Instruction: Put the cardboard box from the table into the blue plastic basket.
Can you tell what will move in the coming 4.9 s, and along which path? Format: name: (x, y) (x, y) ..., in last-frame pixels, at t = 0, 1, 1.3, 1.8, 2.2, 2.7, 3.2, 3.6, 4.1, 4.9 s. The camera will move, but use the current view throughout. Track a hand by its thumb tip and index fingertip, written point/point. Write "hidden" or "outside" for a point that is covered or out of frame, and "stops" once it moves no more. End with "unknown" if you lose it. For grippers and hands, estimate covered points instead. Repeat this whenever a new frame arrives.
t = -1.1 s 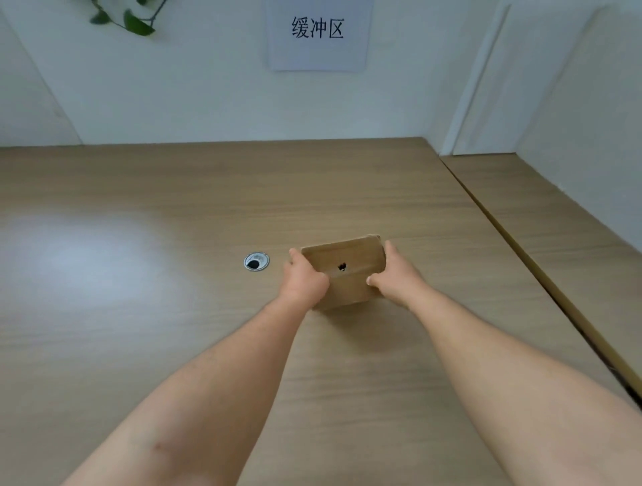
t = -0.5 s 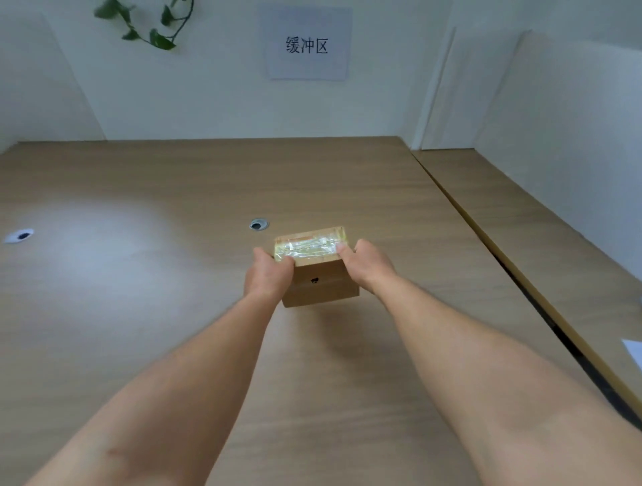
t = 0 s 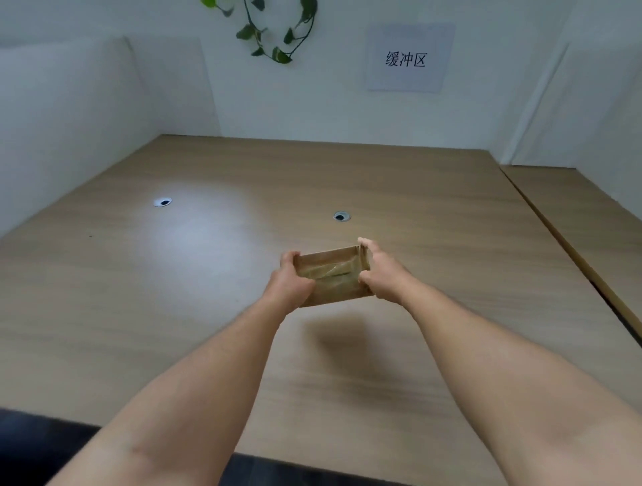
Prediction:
small cardboard box with green note and barcode label: (332, 276) (116, 317) (39, 334) outside outside outside outside outside stops
left hand: (308, 282)/(299, 252) (69, 350)/(46, 341) (6, 376)/outside outside outside outside outside outside outside unknown
right hand: (365, 273)/(359, 237) (104, 323)/(112, 275) (41, 346)/(28, 291) outside outside outside outside outside outside outside

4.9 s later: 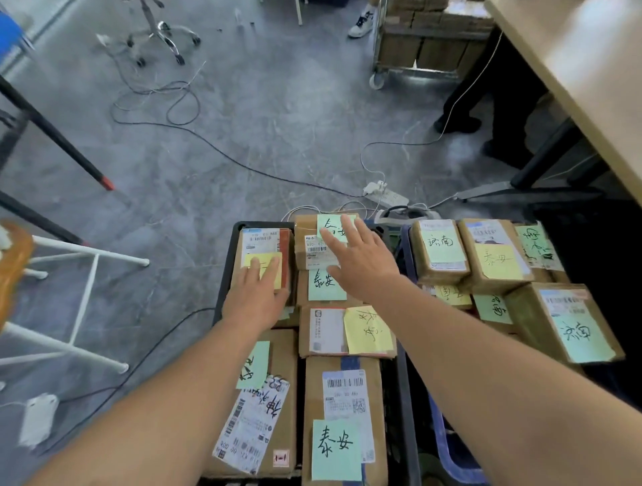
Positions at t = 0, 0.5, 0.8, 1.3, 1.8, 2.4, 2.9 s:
left hand: (284, 284)/(272, 249) (279, 314)/(271, 278) (285, 423)/(271, 368) (298, 427)/(278, 377) (504, 411)/(493, 366) (489, 380)/(485, 339) (473, 336)/(452, 303)
right hand: (327, 261)/(324, 222) (327, 285)/(319, 240) (325, 433)/(305, 386) (354, 437)/(337, 388) (534, 417)/(513, 376) (526, 400)/(499, 351) (487, 333)/(475, 300)

